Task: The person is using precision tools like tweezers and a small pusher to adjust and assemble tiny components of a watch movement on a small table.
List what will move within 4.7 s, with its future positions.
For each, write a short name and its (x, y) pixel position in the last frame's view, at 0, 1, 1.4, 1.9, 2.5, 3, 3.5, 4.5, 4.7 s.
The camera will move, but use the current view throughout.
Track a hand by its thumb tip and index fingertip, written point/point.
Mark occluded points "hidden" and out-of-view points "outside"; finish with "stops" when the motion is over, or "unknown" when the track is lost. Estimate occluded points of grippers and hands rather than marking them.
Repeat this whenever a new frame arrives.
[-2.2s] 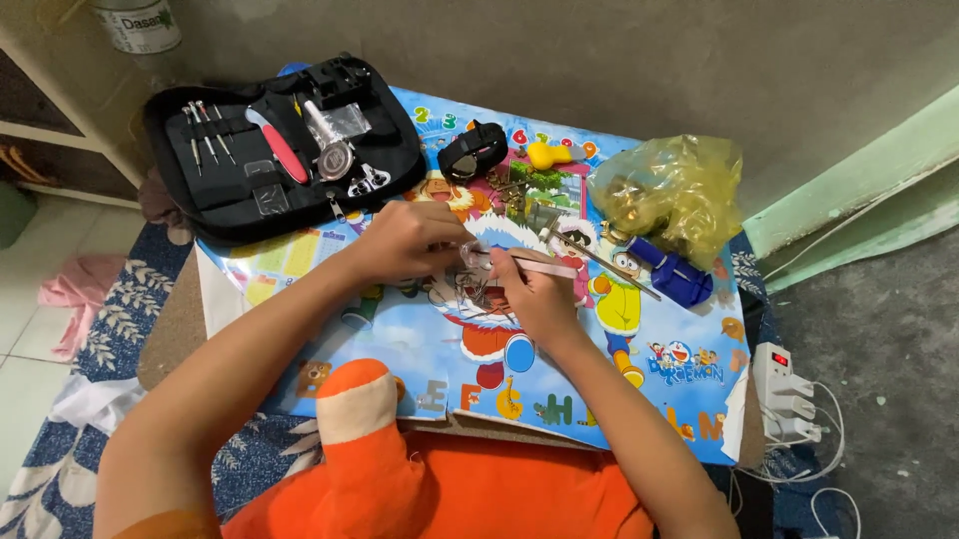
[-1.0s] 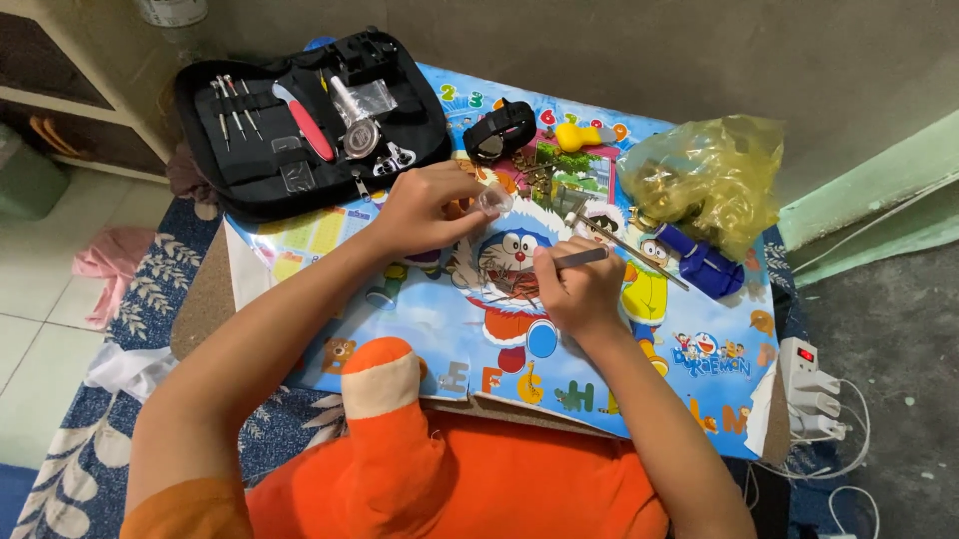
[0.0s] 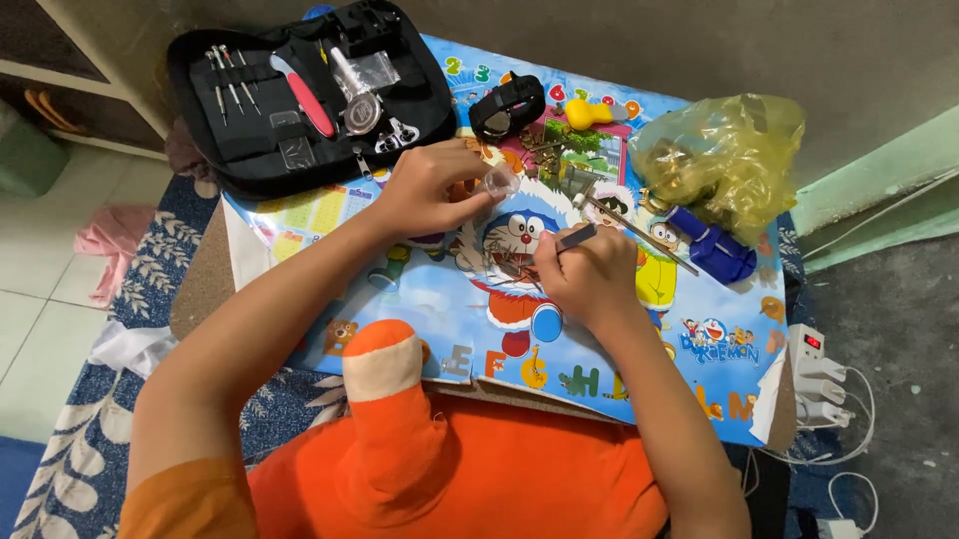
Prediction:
small clear plastic container: (499, 181) (504, 206) (508, 229) (519, 242) (515, 237) (505, 188) (487, 160) stops
metal tweezers: (562, 244) (622, 216) (618, 211) (583, 218) (571, 246) (636, 212) (623, 220) (593, 239) (593, 239)
bunch of tiny metal pins: (511, 265) (511, 265) (511, 265) (511, 265) (511, 265) (511, 265) (511, 265) (498, 254) (492, 260)
left hand: (500, 193)/(497, 185) (506, 220)/(500, 211) (503, 242)/(502, 225) (503, 264)/(508, 237) (505, 243)/(501, 236) (502, 203)/(501, 192) (483, 173)/(486, 173) (480, 174)/(477, 179) (478, 176)/(478, 176)
right hand: (542, 232)/(564, 272) (597, 206)/(593, 266) (596, 198)/(578, 255) (560, 209)/(548, 267) (533, 222)/(540, 265) (612, 223)/(636, 269) (559, 251)/(582, 211) (479, 292)/(505, 211) (474, 286)/(493, 236)

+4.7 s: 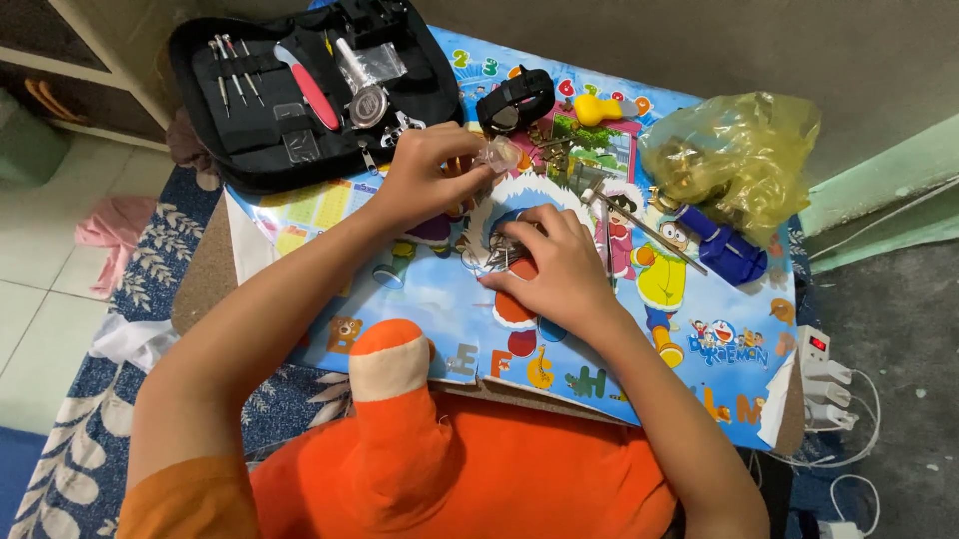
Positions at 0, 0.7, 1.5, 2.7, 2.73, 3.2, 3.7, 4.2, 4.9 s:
small clear plastic container: (499, 154) (500, 158) (505, 173) (516, 232) (514, 231) (504, 220) (508, 221) (508, 201) (505, 195)
bunch of tiny metal pins: (503, 255) (498, 250) (511, 244) (518, 229) (517, 228) (507, 221) (504, 223) (505, 207) (502, 201)
left hand: (489, 168)/(489, 168) (494, 172)/(492, 176) (502, 181)/(495, 182) (511, 242)/(516, 223) (512, 242)/(516, 223) (516, 246)/(500, 230) (515, 247)/(502, 234) (515, 226)/(520, 208) (513, 220)/(519, 199)
right hand: (483, 280)/(502, 229) (504, 250)/(504, 241) (512, 235)/(518, 232) (517, 224)/(521, 226) (517, 223)/(520, 226) (511, 229)/(507, 211) (505, 216)/(521, 214) (544, 193)/(541, 195) (527, 255)/(524, 252)

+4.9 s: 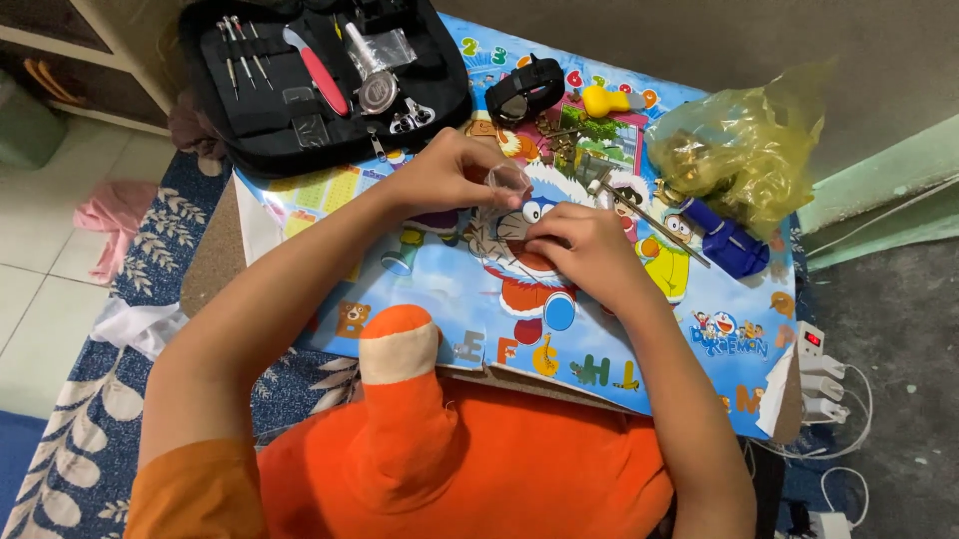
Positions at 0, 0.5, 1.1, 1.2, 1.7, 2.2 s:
small clear plastic container: (508, 183) (514, 193) (515, 211) stops
bunch of tiny metal pins: (506, 187) (512, 196) (515, 215) stops
left hand: (515, 208)/(522, 188) (521, 219)/(525, 198) (516, 238)/(518, 214) (515, 238)/(521, 214) (518, 232)/(524, 208) (517, 229)/(525, 204)
right hand: (528, 244)/(525, 241) (549, 241)/(548, 241) (523, 197)/(520, 200) (521, 198)/(516, 200) (541, 259)/(552, 235) (540, 236)/(547, 235)

